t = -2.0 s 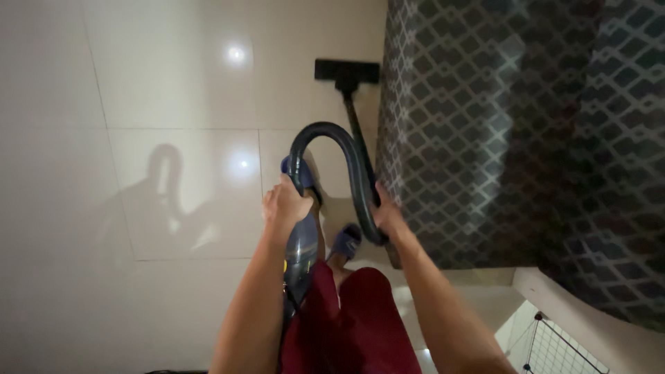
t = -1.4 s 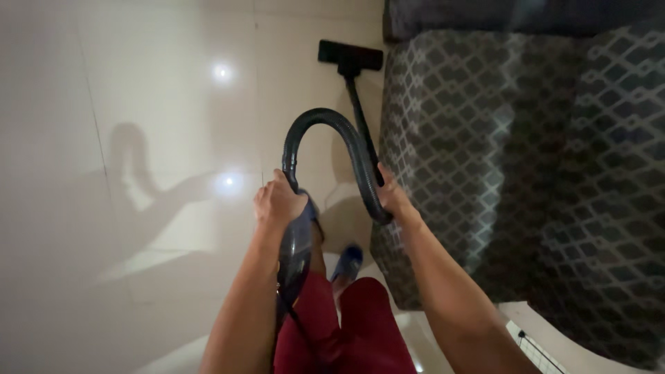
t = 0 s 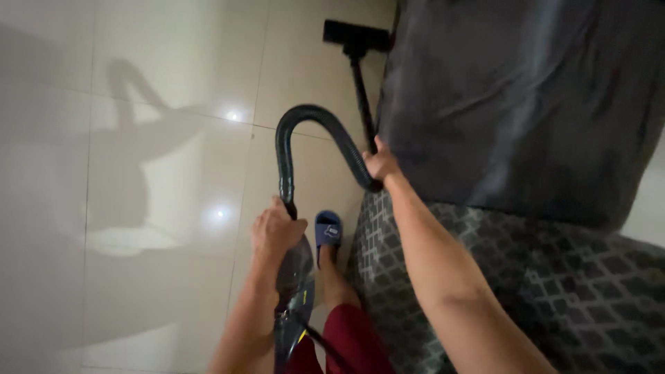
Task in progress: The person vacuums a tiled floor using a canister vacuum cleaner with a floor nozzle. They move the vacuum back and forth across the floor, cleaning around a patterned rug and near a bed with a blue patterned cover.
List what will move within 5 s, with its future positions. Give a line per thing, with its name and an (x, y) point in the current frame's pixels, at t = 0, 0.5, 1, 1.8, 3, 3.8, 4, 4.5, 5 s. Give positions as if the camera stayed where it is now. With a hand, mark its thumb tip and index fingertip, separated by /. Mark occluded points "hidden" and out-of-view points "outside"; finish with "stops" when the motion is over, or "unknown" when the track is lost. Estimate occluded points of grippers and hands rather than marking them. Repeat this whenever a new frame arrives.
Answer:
black vacuum cleaner with hose and floor nozzle: (330, 122) (339, 71) (315, 114) (286, 205) (283, 87) (258, 84) (243, 108) (214, 163) (221, 161)
left hand: (300, 221)/(281, 208) (308, 178)/(289, 168) (280, 210)/(265, 202) (254, 296)/(236, 286) (271, 177)/(250, 174) (256, 186)/(239, 187) (242, 205)/(227, 205) (220, 255)/(203, 253) (218, 249)/(201, 248)
right hand: (365, 151)/(379, 137) (367, 109)/(385, 92) (345, 159)/(348, 146) (326, 286)/(315, 269) (324, 132)/(333, 120) (307, 105)/(316, 101) (297, 141)/(310, 131) (273, 216)/(269, 211) (273, 213)/(279, 198)

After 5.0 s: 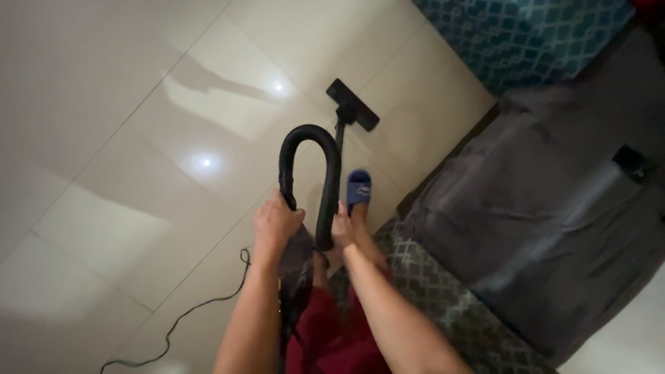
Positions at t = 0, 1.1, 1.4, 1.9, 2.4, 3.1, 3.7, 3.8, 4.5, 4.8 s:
black vacuum cleaner with hose and floor nozzle: (327, 142) (352, 68) (331, 92) (322, 142) (358, 155) (313, 98) (277, 83) (268, 89) (331, 93) (376, 114)
left hand: (298, 211)/(281, 201) (347, 151)/(327, 144) (333, 169)/(312, 166) (319, 207)/(298, 205) (336, 215)/(321, 213) (324, 177)/(306, 178) (317, 153)/(302, 161) (316, 159)/(303, 170) (330, 161)/(311, 163) (352, 166)/(334, 165)
right hand: (329, 205)/(336, 195) (398, 80)/(395, 84) (382, 103)/(387, 96) (374, 172)/(380, 158) (425, 194)/(423, 169) (372, 111)/(369, 87) (327, 59)/(317, 39) (317, 59)/(309, 40) (395, 122)/(391, 99) (434, 163)/(431, 140)

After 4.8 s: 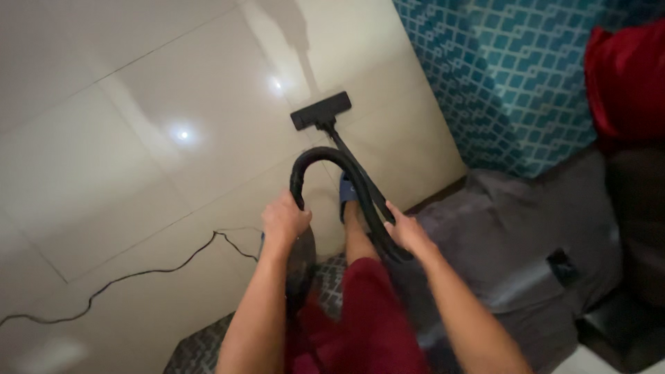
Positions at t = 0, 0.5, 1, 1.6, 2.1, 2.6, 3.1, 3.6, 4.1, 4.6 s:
black vacuum cleaner with hose and floor nozzle: (345, 163) (364, 152) (338, 94) (305, 70) (349, 126) (389, 161) (397, 110) (379, 40) (388, 47) (421, 90)
left hand: (306, 208)/(290, 201) (323, 201)/(308, 191) (319, 169)/(301, 164) (303, 155)/(287, 155) (318, 191)/(302, 187) (345, 203)/(328, 195) (360, 168)/(345, 162) (368, 122)/(348, 122) (371, 123)/(355, 124) (388, 139)/(371, 136)
right hand: (386, 224)/(391, 201) (393, 214)/(397, 191) (374, 130)/(373, 108) (366, 85)/(363, 62) (406, 157)/(408, 133) (436, 216)/(441, 192) (437, 150)/(440, 127) (424, 59)/(426, 37) (437, 59)/(436, 37) (479, 126)/(478, 103)

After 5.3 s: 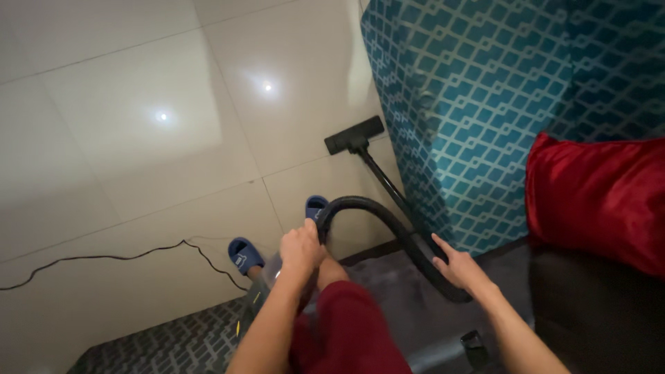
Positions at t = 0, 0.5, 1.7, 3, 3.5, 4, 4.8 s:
black vacuum cleaner with hose and floor nozzle: (370, 206) (351, 168) (149, 187) (160, 266) (119, 236) (51, 206) (23, 246)
left hand: (318, 241)/(309, 232) (306, 232)/(287, 222) (156, 275)/(144, 270) (127, 332)/(112, 328) (103, 319)/(93, 318) (79, 294)/(70, 295) (47, 314)/(41, 319)
right hand: (433, 260)/(434, 232) (406, 188)/(402, 164) (230, 191)/(232, 168) (214, 334)/(228, 305) (185, 267)/(200, 242) (123, 193)/(132, 169) (115, 243)/(128, 222)

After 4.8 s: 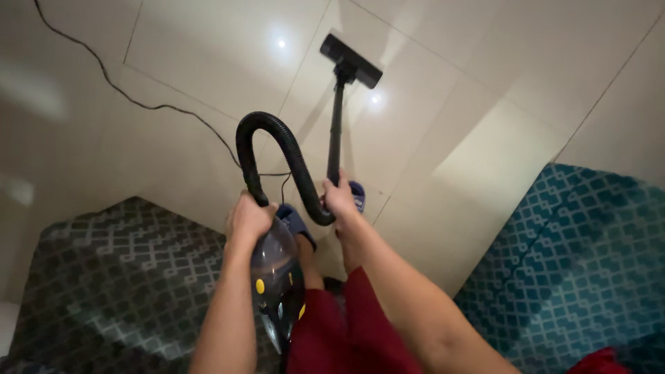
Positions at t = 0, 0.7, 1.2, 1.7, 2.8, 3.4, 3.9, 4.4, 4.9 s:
black vacuum cleaner with hose and floor nozzle: (281, 132) (236, 176) (239, 180) (262, 144) (341, 53) (403, 43) (461, 59) (574, 48) (664, 63)
left hand: (275, 205)/(255, 198) (214, 245)/(198, 236) (209, 240)/(195, 231) (238, 207)/(221, 200) (330, 120)/(308, 116) (369, 80)/(349, 71) (436, 74)/(417, 57) (562, 79)/(539, 58) (650, 80)/(633, 58)
right hand: (325, 182)/(336, 170) (259, 243)/(277, 231) (246, 260)/(261, 247) (275, 207)/(284, 194) (378, 100)/(385, 91) (400, 113)/(403, 115) (459, 126)/(461, 130) (557, 119)/(548, 121) (618, 123)/(600, 128)

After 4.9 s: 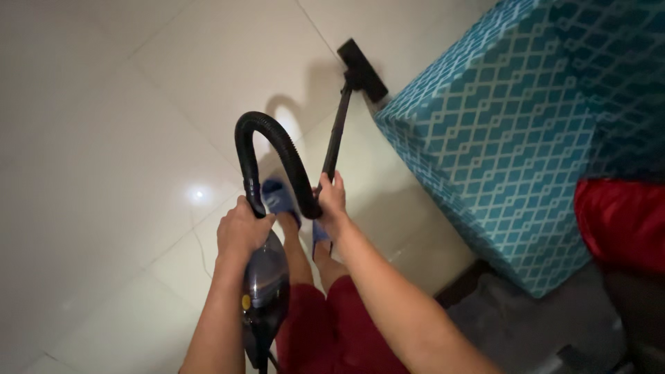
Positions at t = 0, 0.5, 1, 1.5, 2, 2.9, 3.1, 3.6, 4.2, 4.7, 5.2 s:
black vacuum cleaner with hose and floor nozzle: (277, 135) (312, 99) (365, 42) (430, 1) outside (262, 76) (283, 61) outside outside outside (210, 37)
left hand: (271, 218)/(250, 213) (271, 160)/(254, 149) (319, 99)/(304, 88) (383, 55)/(367, 44) (355, 59)/(332, 56) (272, 136)/(251, 140) (287, 118)/(265, 119) (351, 44)/(333, 42) outside (319, 37)/(296, 46) (278, 79)/(253, 93)
right hand: (323, 174)/(328, 168) (340, 145)/(349, 141) (403, 79)/(413, 78) (472, 31)/(480, 30) (418, 38)/(424, 40) (317, 130)/(328, 126) (338, 111)/(348, 105) (418, 9)/(418, 13) outside (364, 0)/(366, 1) (298, 36)/(298, 38)

